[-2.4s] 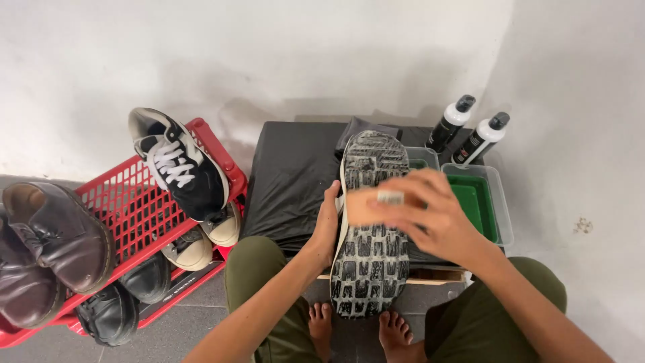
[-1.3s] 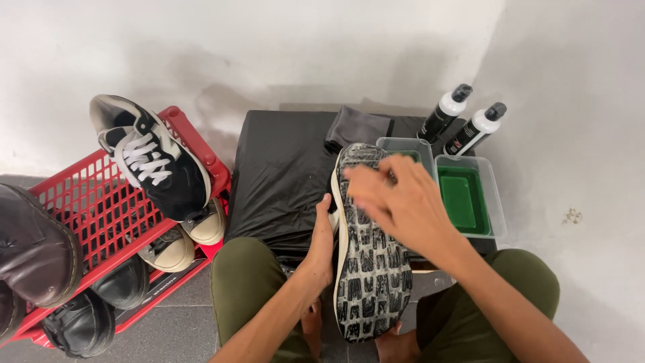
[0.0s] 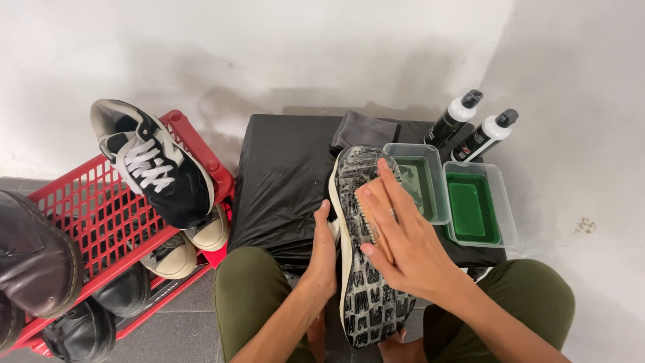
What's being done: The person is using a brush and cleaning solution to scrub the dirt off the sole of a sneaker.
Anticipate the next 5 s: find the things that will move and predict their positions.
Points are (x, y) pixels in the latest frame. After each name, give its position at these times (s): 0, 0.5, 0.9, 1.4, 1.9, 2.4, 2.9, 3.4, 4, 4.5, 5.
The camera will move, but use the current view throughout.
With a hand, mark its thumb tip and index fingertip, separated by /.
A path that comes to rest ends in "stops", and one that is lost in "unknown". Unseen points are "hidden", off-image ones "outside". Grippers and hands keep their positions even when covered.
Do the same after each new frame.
sneaker with soapy black tread: (371, 247) (370, 242) (344, 233) (323, 219) (327, 218) (325, 218) (327, 219) (326, 225) (328, 232) (344, 240) (348, 244)
wooden scrub brush: (379, 214) (400, 205) (497, 171) (481, 184) (480, 189) (477, 190) (476, 191) (483, 187) (473, 180) (423, 201) (392, 211)
left hand: (323, 206)/(355, 204) (320, 203)/(362, 209) (298, 192)/(330, 198) (284, 199)/(299, 189) (289, 199)/(306, 193) (288, 199)/(305, 189) (290, 200)/(309, 196) (288, 202)/(305, 193) (289, 204)/(316, 202) (294, 200)/(324, 201) (298, 205)/(337, 205)
right hand: (363, 244)/(362, 190) (393, 226)/(392, 184) (489, 172)/(503, 140) (477, 190)/(486, 162) (477, 193)/(484, 170) (472, 196)/(480, 172) (473, 198)/(479, 175) (480, 194)/(486, 170) (467, 190)/(475, 158) (415, 207)/(416, 165) (386, 221)/(381, 185)

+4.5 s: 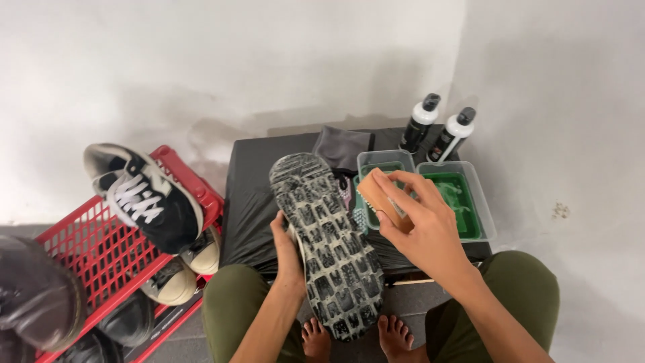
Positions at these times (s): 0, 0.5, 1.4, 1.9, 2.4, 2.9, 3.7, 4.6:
sneaker with soapy black tread: (328, 246) (330, 249) (340, 255) (348, 257) (348, 266) (344, 266) (343, 263) (337, 242)
wooden scrub brush: (384, 201) (355, 212) (326, 187) (324, 181) (334, 182) (329, 235) (327, 234) (329, 225)
left hand: (275, 212)/(307, 211) (279, 216)/(318, 213) (290, 218)/(330, 218) (301, 218)/(345, 225) (300, 221)/(339, 220) (296, 223)/(323, 222) (300, 224)/(337, 230) (283, 218)/(320, 214)
right hand: (380, 207)/(373, 169) (352, 222)/(342, 189) (323, 198)/(312, 166) (324, 192)/(306, 169) (336, 192)/(314, 181) (331, 229)/(311, 241) (316, 252)/(309, 237) (319, 236)/(312, 228)

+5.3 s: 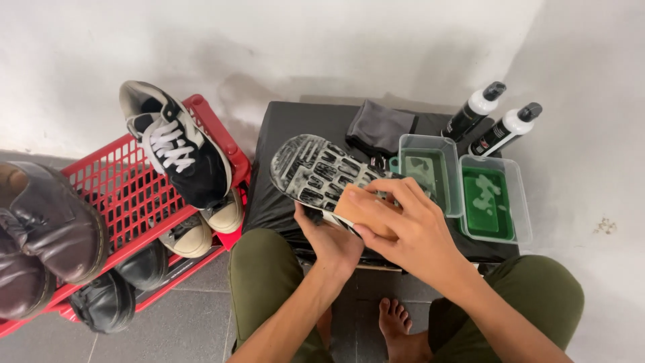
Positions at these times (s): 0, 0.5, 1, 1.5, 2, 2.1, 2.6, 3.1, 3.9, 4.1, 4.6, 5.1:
sneaker with soapy black tread: (355, 200) (365, 210) (349, 204) (337, 209) (331, 205) (332, 205) (342, 194) (341, 190) (336, 197) (335, 198) (337, 199) (335, 205)
wooden scrub brush: (369, 213) (358, 238) (349, 232) (369, 219) (369, 214) (368, 215) (387, 212) (396, 196) (400, 205) (383, 213) (392, 210) (400, 215)
left hand: (293, 199)/(329, 184) (297, 205)/(344, 190) (283, 210)/(321, 184) (283, 223)/(311, 193) (278, 221)/(301, 186) (280, 219)/(307, 185) (292, 204)/(353, 192) (284, 223)/(358, 186) (272, 219)/(331, 209) (279, 225)/(332, 212) (276, 226)/(331, 210) (281, 220)/(332, 216)
right hand: (357, 221)/(354, 205) (350, 251)/(338, 226) (338, 243)/(328, 218) (361, 232)/(349, 206) (365, 236)/(352, 195) (364, 237)/(352, 199) (381, 233)/(367, 190) (389, 217)/(374, 178) (401, 217)/(389, 212) (380, 227)/(367, 217) (389, 223)/(375, 210) (398, 224)/(381, 217)

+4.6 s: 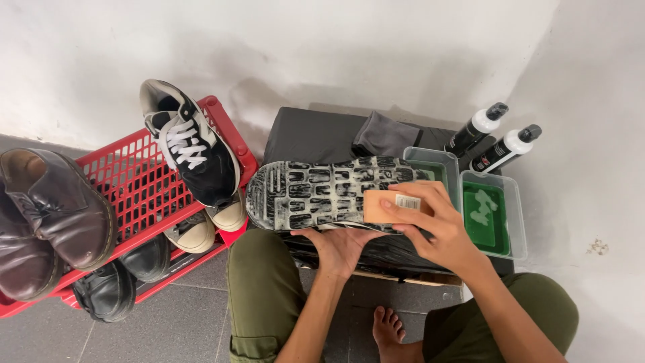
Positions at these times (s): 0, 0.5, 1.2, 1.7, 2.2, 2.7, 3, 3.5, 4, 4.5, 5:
sneaker with soapy black tread: (342, 197) (340, 202) (359, 226) (366, 233) (372, 236) (369, 237) (373, 244) (379, 240) (387, 232) (384, 229) (376, 224)
wooden scrub brush: (397, 208) (405, 214) (394, 206) (397, 196) (387, 178) (395, 190) (392, 192) (403, 183) (399, 179) (402, 177) (396, 169)
left hand: (283, 218)/(334, 207) (288, 213)/(335, 213) (315, 217)/(351, 210) (334, 188)/(341, 213) (344, 185)/(346, 206) (339, 191)/(341, 205) (352, 192)/(353, 209) (367, 185)/(355, 208) (368, 188)/(357, 178) (381, 197)/(363, 178) (370, 192)/(358, 168)
right hand: (393, 221)/(381, 207) (401, 222)/(386, 214) (391, 217)/(378, 210) (397, 206)/(383, 201) (388, 189)/(375, 184) (401, 202)/(385, 192) (396, 203)/(380, 195) (406, 196)/(394, 183) (400, 192)/(390, 176) (401, 190)/(393, 172) (396, 180)/(386, 165)

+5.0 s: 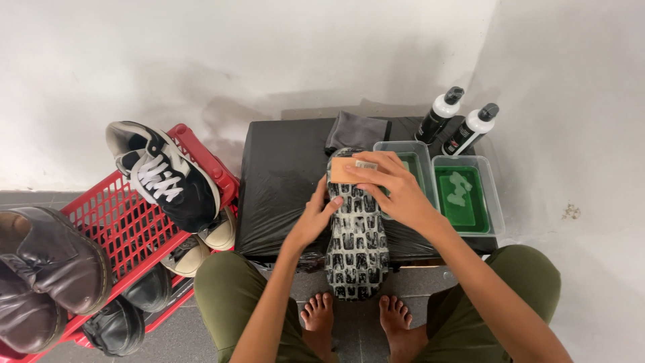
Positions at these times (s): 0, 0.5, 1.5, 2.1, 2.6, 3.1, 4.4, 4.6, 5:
sneaker with soapy black tread: (356, 225) (354, 224) (350, 218) (342, 199) stops
wooden scrub brush: (357, 171) (362, 164) (357, 184) (358, 197) (357, 194) (348, 198) (349, 204) (349, 203) (344, 236)
left hand: (343, 195)/(331, 173) (339, 191)/(328, 170) (331, 187)/(319, 162) (320, 167)/(311, 150) stops
right hand: (360, 182)/(346, 170) (369, 174)/(354, 160) (367, 194)/(351, 182) (363, 210)/(348, 192) (358, 208)/(350, 191) (345, 202)/(329, 182) (341, 253)/(330, 196) (345, 236)/(333, 195) (343, 268)/(325, 235)

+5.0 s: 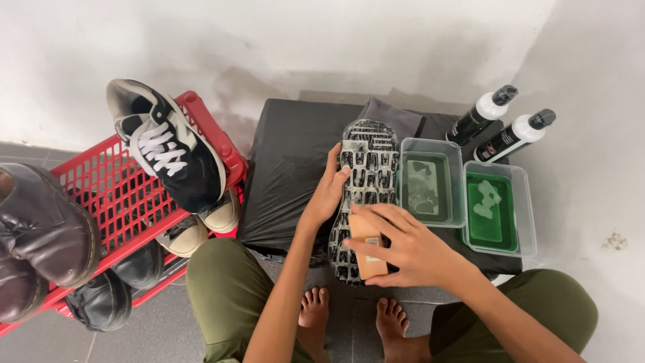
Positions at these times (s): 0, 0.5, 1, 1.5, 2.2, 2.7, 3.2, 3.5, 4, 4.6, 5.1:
wooden scrub brush: (368, 245) (367, 211) (374, 192) (365, 249) (369, 226) (371, 223) (375, 196) (378, 196) (372, 216) (375, 182) (377, 216)
right hand: (363, 280)/(348, 242) (355, 247)/(348, 201) (356, 226)/(355, 181) (362, 280)/(340, 244) (348, 260)/(355, 215) (361, 261)/(348, 216) (359, 228)/(366, 184) (365, 228)/(369, 181) (363, 248)/(362, 208) (363, 214)/(365, 168) (368, 255)/(363, 207)

